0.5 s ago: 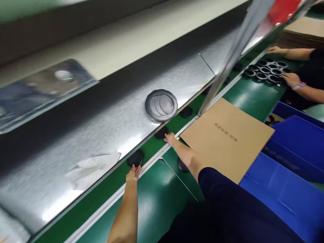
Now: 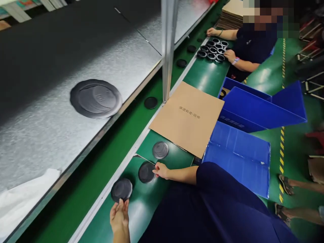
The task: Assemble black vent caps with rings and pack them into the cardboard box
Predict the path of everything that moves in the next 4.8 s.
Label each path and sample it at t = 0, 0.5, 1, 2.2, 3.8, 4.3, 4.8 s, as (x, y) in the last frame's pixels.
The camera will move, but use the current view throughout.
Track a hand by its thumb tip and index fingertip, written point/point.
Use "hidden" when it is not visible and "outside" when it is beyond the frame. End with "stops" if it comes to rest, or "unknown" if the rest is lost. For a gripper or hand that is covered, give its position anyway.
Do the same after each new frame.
black vent cap: (122, 190) (140, 197) (140, 197) (140, 197) hidden hidden hidden
utility knife: hidden hidden hidden (216, 154) (282, 169) (265, 147) (267, 147)
left hand: (122, 201)/(117, 205) (137, 212)/(134, 217) (175, 187)/(172, 185) (182, 224)/(181, 221) (222, 178)/(222, 176) (225, 173)/(224, 171) (222, 175)/(219, 174)
right hand: (153, 171)/(155, 170) (181, 162)/(180, 159) (181, 162)/(179, 151) (219, 160)/(217, 157) (284, 171)/(277, 168) (269, 152)/(264, 148) (272, 152)/(267, 148)

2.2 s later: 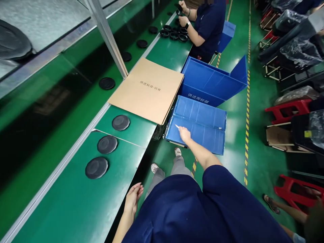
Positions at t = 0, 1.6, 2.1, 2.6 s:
utility knife: (177, 126) (237, 135) (225, 119) (226, 119)
left hand: (140, 187)/(140, 184) (180, 143)/(180, 142) (184, 140)/(183, 140) (183, 144)/(182, 144)
right hand: (179, 131)/(179, 129) (237, 136)/(233, 135) (227, 123)/(225, 121) (230, 123)/(226, 120)

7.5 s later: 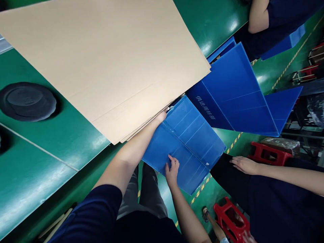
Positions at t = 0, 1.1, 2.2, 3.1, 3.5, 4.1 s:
utility knife: (167, 110) (147, 134) (143, 138) (159, 121) (160, 134) (161, 151)
blue plastic box of rings: (185, 144) (184, 143) (188, 146) (193, 159) (186, 158) (192, 150)
left hand: (167, 107)/(168, 105) (144, 135)/(148, 130) (149, 142)/(143, 138) (170, 132)/(164, 124) unknown
right hand: (168, 164)/(169, 156) (169, 163)/(170, 157) (206, 172)/(203, 173) (194, 200)/(192, 199) (183, 220)/(176, 196) (183, 166)/(183, 161)

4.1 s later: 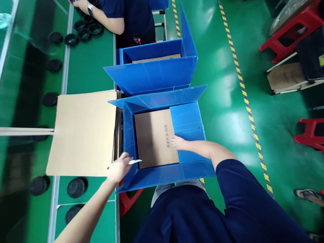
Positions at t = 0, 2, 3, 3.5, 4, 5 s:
utility knife: (131, 162) (154, 172) (121, 205) (86, 239) (78, 190) outside
blue plastic box of rings: (162, 138) (166, 127) (163, 142) (161, 152) stops
printed cardboard sheet: (156, 138) (156, 138) (153, 173) outside (47, 157) (77, 144)
bunch of black rings: hidden hidden hidden hidden (119, 185) (150, 136)
left hand: (132, 162)/(129, 164) (155, 166)/(154, 171) unknown
right hand: (174, 151)/(173, 147) (176, 167)/(177, 167) unknown

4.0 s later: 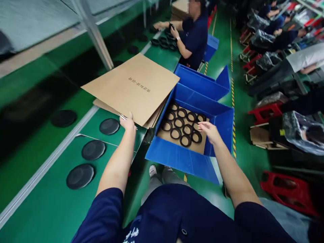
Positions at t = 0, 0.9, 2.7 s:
utility knife: (127, 120) (130, 204) outside
printed cardboard sheet: (133, 86) (150, 92) (150, 92)
bunch of black rings: (175, 123) (173, 122) (72, 213)
left hand: (132, 112)/(128, 114) (139, 191)/(134, 196) outside
right hand: (200, 125)/(199, 124) (168, 125)/(173, 118) (73, 227)/(60, 228)

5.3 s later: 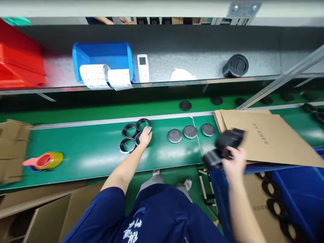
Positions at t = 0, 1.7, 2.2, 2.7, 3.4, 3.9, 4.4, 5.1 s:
utility knife: hidden (145, 176) (144, 212) outside outside outside outside outside
bunch of black rings: (135, 136) (124, 138) (124, 138) (124, 138) hidden hidden hidden hidden
bunch of black rings: (223, 148) (154, 137) (154, 137) hidden hidden hidden hidden hidden
left hand: (151, 134)/(150, 129) (149, 172)/(152, 172) (147, 206)/(150, 202) outside outside unknown

